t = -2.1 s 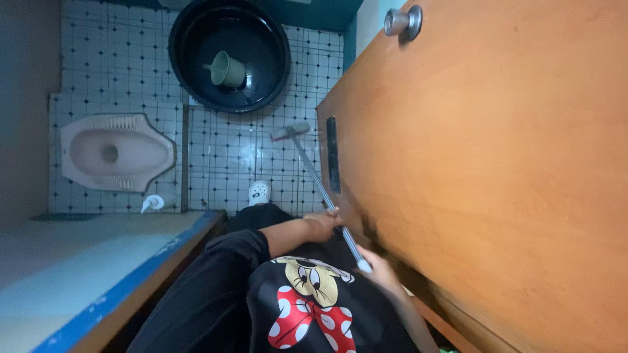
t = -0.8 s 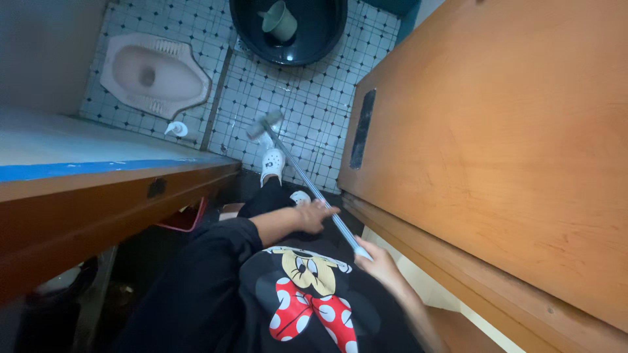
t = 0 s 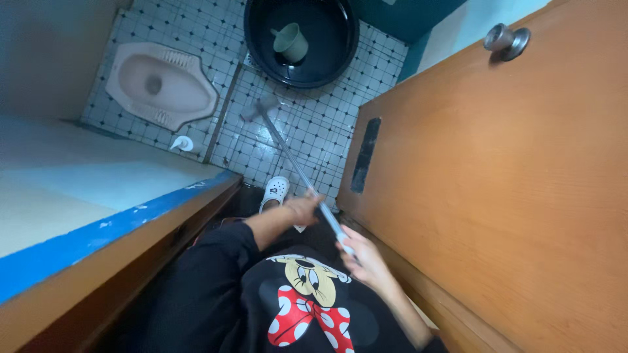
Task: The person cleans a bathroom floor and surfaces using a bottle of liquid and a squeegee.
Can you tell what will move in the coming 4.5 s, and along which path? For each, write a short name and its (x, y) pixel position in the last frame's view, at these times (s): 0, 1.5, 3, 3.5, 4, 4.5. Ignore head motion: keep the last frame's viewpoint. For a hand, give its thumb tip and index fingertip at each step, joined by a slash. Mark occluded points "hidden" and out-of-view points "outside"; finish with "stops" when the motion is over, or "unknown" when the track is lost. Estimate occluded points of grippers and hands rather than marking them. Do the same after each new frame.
long-handled gray floor squeegee: (294, 164) (325, 154) (362, 243) (363, 274) (362, 280) (358, 279)
left hand: (318, 223)/(323, 196) (329, 224)/(343, 203) (354, 297)/(362, 275) (359, 318)/(363, 297) (353, 308)/(359, 294) (358, 313)/(362, 295)
right hand: (345, 243)/(342, 227) (353, 249)/(351, 234) (369, 335)/(371, 336) outside outside outside

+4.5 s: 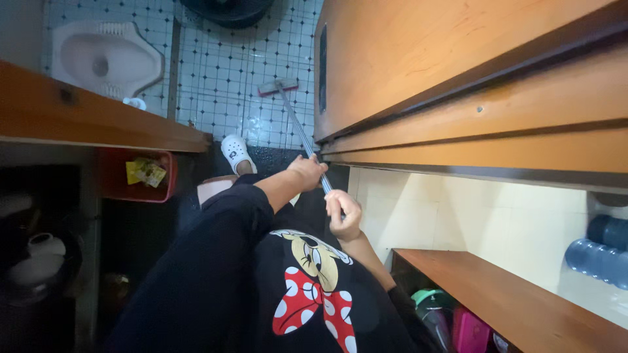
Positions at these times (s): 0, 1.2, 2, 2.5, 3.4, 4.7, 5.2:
long-handled gray floor squeegee: (301, 134) (222, 98) (190, 76) (170, 29) (203, 29) (299, 153) (282, 158)
left hand: (323, 187)/(324, 170) (273, 136)/(277, 127) (256, 127)/(254, 115) (232, 100)/(226, 77) (245, 99)/(248, 83) (338, 180)/(335, 176) (323, 187)/(325, 182)
right hand: (338, 197)/(331, 204) (303, 120)/(292, 118) (252, 110)/(239, 107) (204, 78)/(187, 68) (210, 73)/(193, 60) (351, 183)/(346, 172) (349, 207)/(338, 197)

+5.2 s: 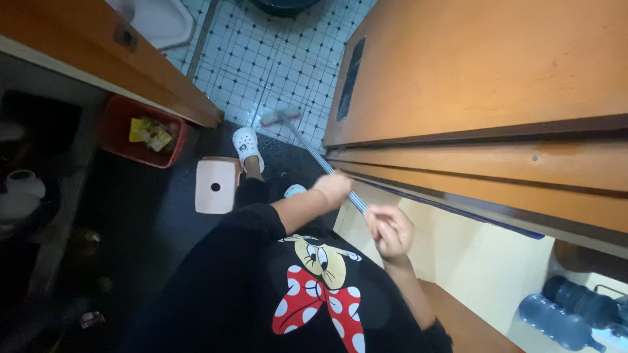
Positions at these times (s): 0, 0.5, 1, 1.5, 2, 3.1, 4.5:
long-handled gray floor squeegee: (317, 157) (292, 151) (273, 128) (247, 93) (255, 67) (323, 132) (341, 177)
left hand: (343, 194)/(345, 190) (333, 194)/(329, 191) (322, 172)/(313, 168) (295, 143)/(286, 132) (289, 117)/(284, 102) (341, 193)/(341, 177) (355, 232)/(355, 220)
right hand: (382, 220)/(374, 209) (366, 213)/(353, 207) (353, 181)/(352, 164) (305, 149)/(302, 154) (308, 118)/(303, 114) (363, 210)/(347, 217) (380, 262)/(373, 273)

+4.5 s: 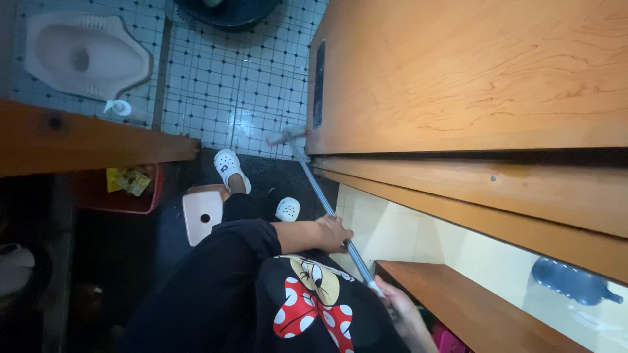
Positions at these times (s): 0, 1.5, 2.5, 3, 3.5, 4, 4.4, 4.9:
long-handled gray floor squeegee: (321, 196) (330, 192) (244, 150) (237, 131) (242, 92) (254, 73) (291, 115) (317, 168)
left hand: (343, 251)/(342, 237) (355, 237)/(367, 216) (290, 194)/(284, 177) (288, 190)/(279, 162) (278, 157)/(279, 140) (275, 136)/(279, 121) (311, 176)/(315, 158) (332, 241)/(341, 216)
right hand: (373, 277)/(368, 290) (404, 271)/(403, 261) (308, 217)/(305, 212) (310, 198)/(303, 210) (299, 172)/(291, 179) (285, 151)/(277, 160) (330, 200)/(325, 208) (363, 254)/(352, 258)

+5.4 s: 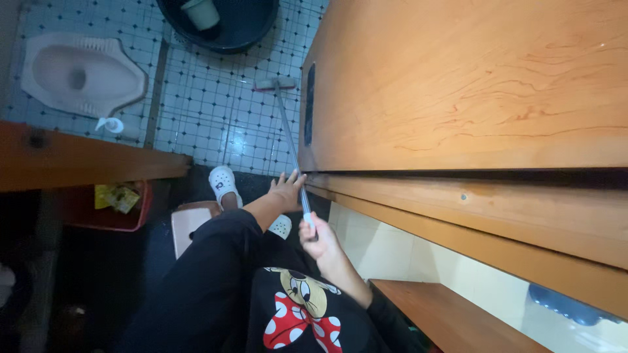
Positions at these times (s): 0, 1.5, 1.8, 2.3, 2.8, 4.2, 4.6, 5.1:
long-handled gray floor squeegee: (291, 145) (287, 12) (279, 38) (298, 19) outside (284, 68) (273, 68) (253, 109)
left hand: (304, 213)/(308, 177) (214, 124)/(211, 115) (210, 119)/(206, 112) (218, 106)/(214, 100) (234, 104)/(231, 99) (224, 108)/(224, 114) (232, 120)/(231, 127) (222, 134)/(223, 141)
right hand: (311, 208)/(305, 218) (291, 70)/(294, 62) (282, 97)/(288, 94) (297, 85)/(303, 80) (297, 56)/(305, 47) (296, 154)/(299, 133) (286, 151)/(287, 125) (281, 202)/(283, 177)

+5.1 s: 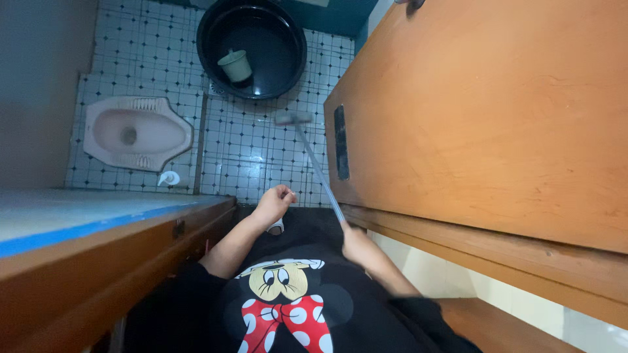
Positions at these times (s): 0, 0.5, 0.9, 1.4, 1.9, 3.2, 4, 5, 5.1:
long-handled gray floor squeegee: (316, 167) (343, 220) (345, 220) (342, 264) (319, 263) (290, 190) (303, 184) (332, 181) (337, 199)
left hand: (294, 193)/(293, 197) (300, 231)/(301, 235) (321, 269)/(320, 270) (308, 269)/(309, 271) (298, 270)/(299, 272) (289, 213)/(292, 214) (278, 180)/(281, 183) (312, 220)/(311, 223) (314, 231)/(315, 233)
right hand: (351, 248)/(347, 224) (379, 303)/(376, 282) (375, 296)/(368, 269) (395, 339)/(384, 318) (373, 328)/(379, 338) (353, 263)/(342, 245) (359, 261)/(354, 238) (360, 249)/(355, 228) (371, 276)/(362, 253)

